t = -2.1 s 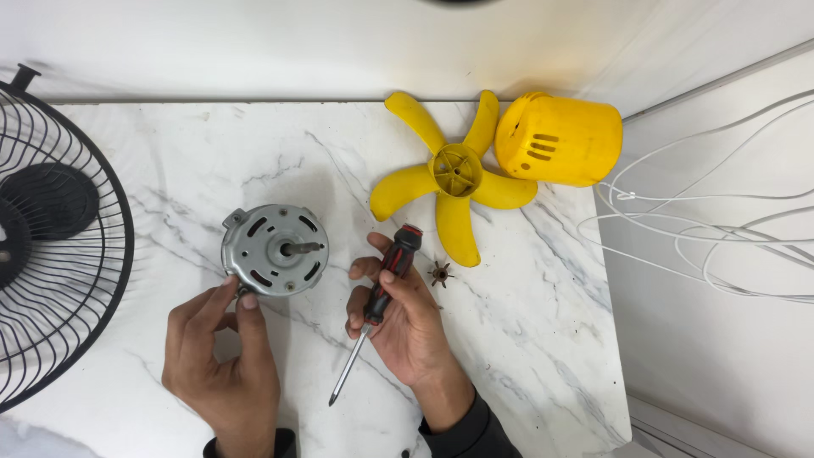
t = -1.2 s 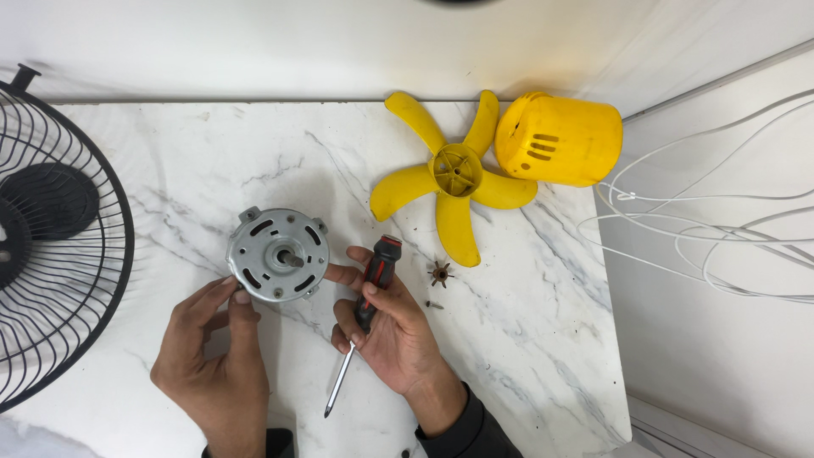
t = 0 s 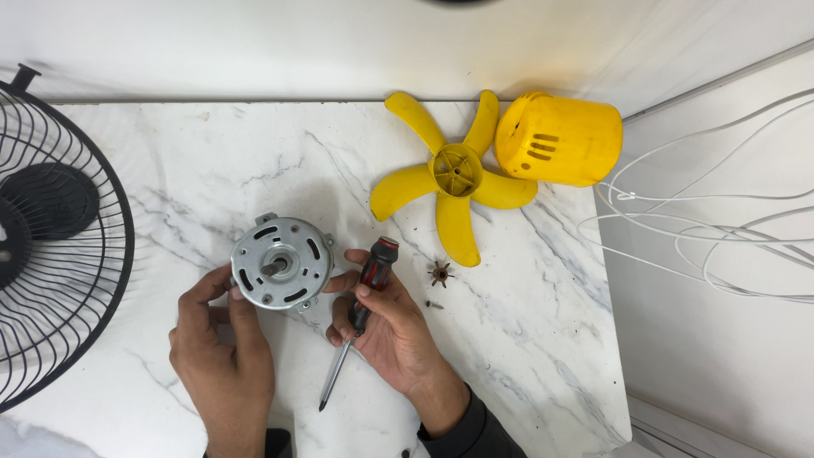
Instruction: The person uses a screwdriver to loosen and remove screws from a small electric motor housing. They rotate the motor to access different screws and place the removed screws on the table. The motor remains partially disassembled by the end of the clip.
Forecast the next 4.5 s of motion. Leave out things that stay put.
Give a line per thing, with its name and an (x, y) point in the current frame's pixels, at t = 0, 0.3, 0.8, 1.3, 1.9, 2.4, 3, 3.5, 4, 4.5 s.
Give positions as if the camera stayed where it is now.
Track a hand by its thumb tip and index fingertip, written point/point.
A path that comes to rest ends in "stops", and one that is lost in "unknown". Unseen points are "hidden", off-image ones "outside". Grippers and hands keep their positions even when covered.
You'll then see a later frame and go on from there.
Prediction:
left hand: (240, 292)/(230, 275) (240, 293)/(228, 276) (237, 292)/(217, 283) (233, 290)/(223, 282) (239, 293)/(238, 280) (237, 293)/(223, 284) (242, 292)/(234, 281) (238, 291)/(227, 284) stops

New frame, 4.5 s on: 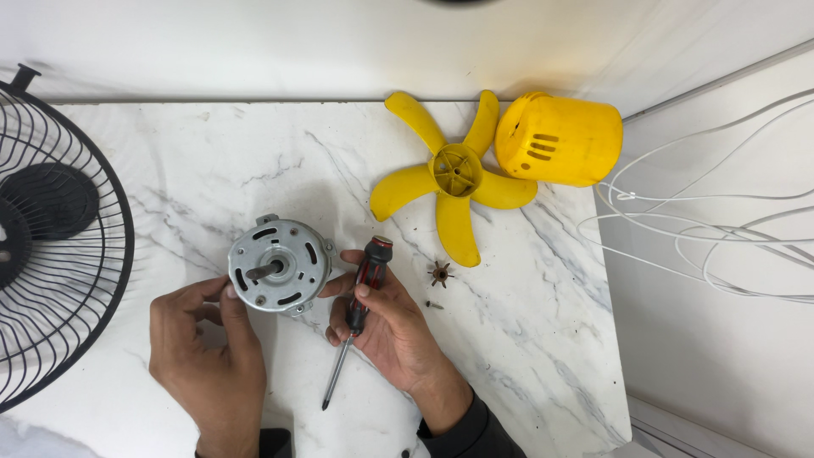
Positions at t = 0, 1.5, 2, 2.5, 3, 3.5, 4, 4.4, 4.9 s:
red and black screwdriver: (357, 310) (357, 311) (365, 309) (368, 300) (357, 289) (344, 280) (344, 280) (350, 290) (383, 311)
small metal screw: hidden (215, 291) (160, 344) (247, 326) (316, 312) (373, 300) (386, 291) hidden hidden
left hand: (230, 289)/(222, 289) (222, 290)/(208, 291) (178, 337)/(165, 339) (372, 337)/(372, 338) (362, 315)/(365, 301) (357, 312)/(360, 304) (367, 307)/(356, 293) (357, 319)/(355, 313) (384, 339)/(373, 342)
right hand: (363, 287)/(348, 256) (372, 286)/(347, 256) (370, 291)/(354, 249) (377, 294)/(387, 236) (384, 297)/(363, 290) (377, 311)/(375, 294) (391, 295)/(397, 289) (389, 293)/(403, 266) (380, 315)/(386, 285)

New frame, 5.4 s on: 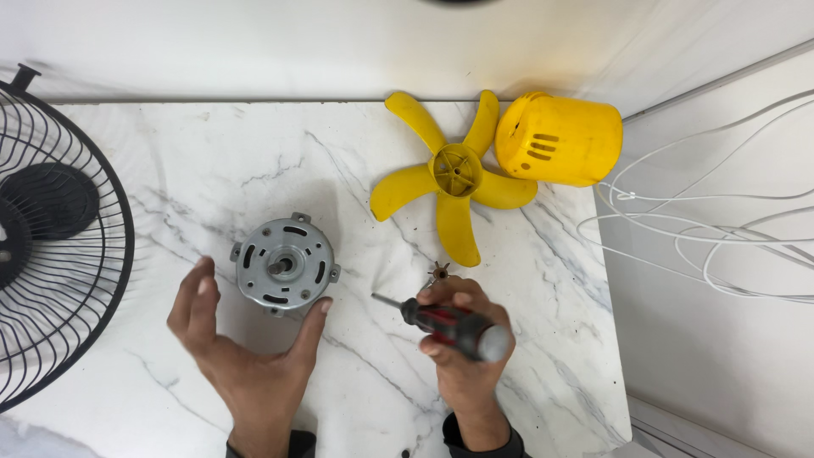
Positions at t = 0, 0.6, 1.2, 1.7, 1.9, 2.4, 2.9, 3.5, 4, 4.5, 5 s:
silver electric fan motor: (284, 263) (291, 247) (275, 234) (269, 237) (280, 245) (297, 263) (295, 264) (293, 264) (285, 263) (271, 264) (270, 264)
red and black screwdriver: (436, 321) (433, 310) (455, 270) (461, 265) (460, 273) (474, 284) (464, 281) (456, 290) (451, 287) (439, 279) (432, 263)
left hand: (318, 306)/(208, 284) (336, 273)/(241, 220) (321, 260)/(223, 206) (306, 256)/(230, 217) (313, 263)/(247, 225) (318, 285)/(282, 250) (319, 285)/(272, 252) (325, 288)/(276, 253) (318, 290)/(282, 254) (301, 289)/(268, 258) (300, 289)/(269, 257)
right hand: (421, 341)/(457, 293) (393, 297)/(413, 275) (422, 260)/(429, 225) (491, 263)/(466, 218) (499, 270)/(468, 228) (521, 282)/(476, 243) (497, 279)/(478, 228) (467, 297)/(471, 231) (457, 281)/(451, 243) (435, 278)/(436, 234) (428, 277)/(465, 224)

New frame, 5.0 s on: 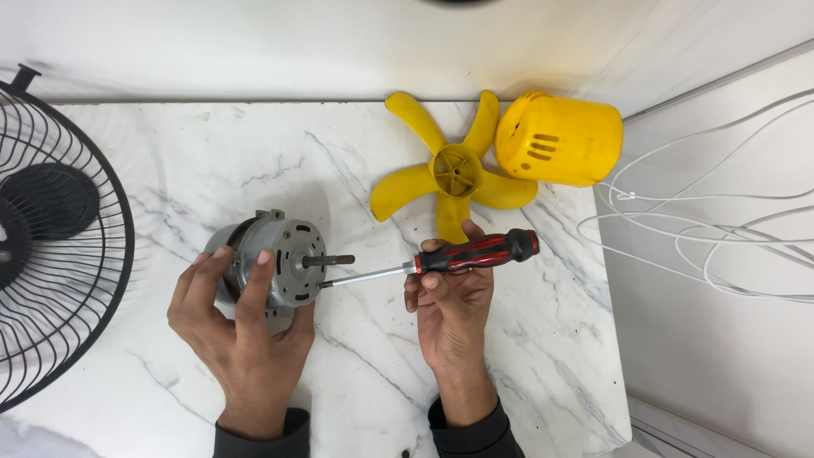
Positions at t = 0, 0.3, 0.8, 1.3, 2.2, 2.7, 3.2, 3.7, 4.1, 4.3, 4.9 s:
silver electric fan motor: (267, 263) (268, 262) (272, 257) (271, 253) (264, 250) stops
red and black screwdriver: (430, 262) (434, 277) (432, 281) (430, 284) (410, 296) (413, 297) (415, 284) (413, 286) (411, 287) (416, 288) (417, 283)
left hand: (297, 288)/(266, 256) (316, 291)/(272, 253) (322, 289)/(286, 248) (324, 291)/(278, 250) (306, 292)/(271, 262) (305, 299)/(303, 284) (306, 293)/(295, 290) (299, 301)/(300, 283) stops
right hand: (425, 276)/(463, 224) (436, 275)/(447, 243) (437, 270)/(438, 244) (448, 269)/(433, 255) (394, 304)/(416, 254) (396, 292)/(431, 230) (414, 284)/(438, 224) (434, 276)/(433, 253) (440, 277)/(433, 253) (447, 273)/(439, 256) (454, 271)/(442, 255)

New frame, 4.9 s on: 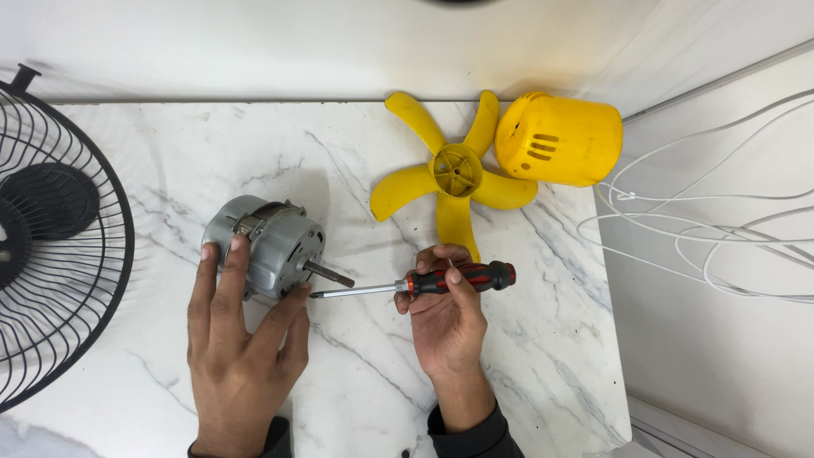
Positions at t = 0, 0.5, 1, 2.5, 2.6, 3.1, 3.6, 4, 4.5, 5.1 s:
red and black screwdriver: (417, 284) (412, 282) (413, 287) (416, 297) (416, 297) (440, 297) (413, 271) (372, 261) (345, 252) (341, 250)
left hand: (298, 303)/(298, 288) (300, 303)/(301, 288) (301, 299)/(297, 286) (312, 294)/(300, 287) stops
right hand: (454, 271)/(442, 255) (450, 281)/(436, 258) (450, 288)/(435, 258) (419, 295)/(449, 227) (420, 294)/(449, 228) (502, 279)/(469, 255) (428, 288)/(437, 258) (352, 299)/(365, 280) (347, 327)/(331, 295) (325, 325)/(336, 302)

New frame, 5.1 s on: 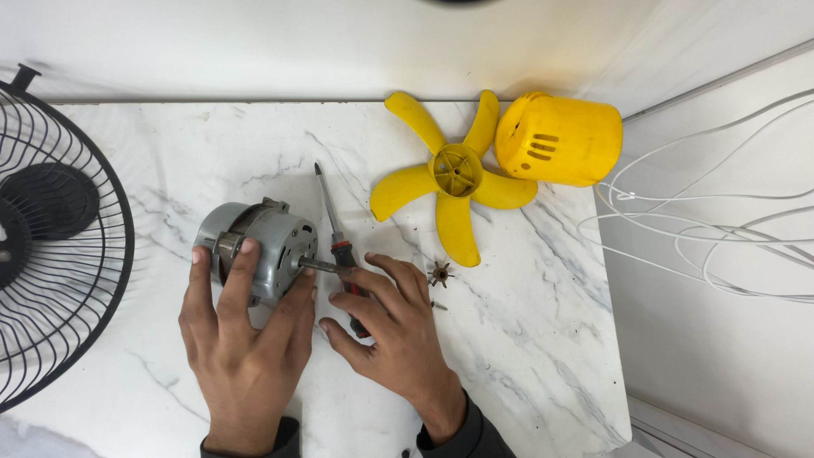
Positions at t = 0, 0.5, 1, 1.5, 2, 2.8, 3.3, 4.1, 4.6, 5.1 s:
left hand: (307, 293)/(307, 282) (300, 296)/(305, 279) (308, 298)/(304, 279) (301, 297)/(302, 285) (306, 296)/(302, 285) (303, 297)/(304, 285) (307, 302)/(304, 283) (301, 305)/(304, 290) (303, 306)/(301, 291) (295, 306)/(304, 293)
right hand: (326, 325)/(337, 301) (314, 340)/(315, 323) (315, 339)/(313, 309) (317, 335)/(316, 318) (322, 332)/(315, 321) (335, 317)/(317, 305) (325, 314)/(318, 300) (326, 318)/(319, 302) stops

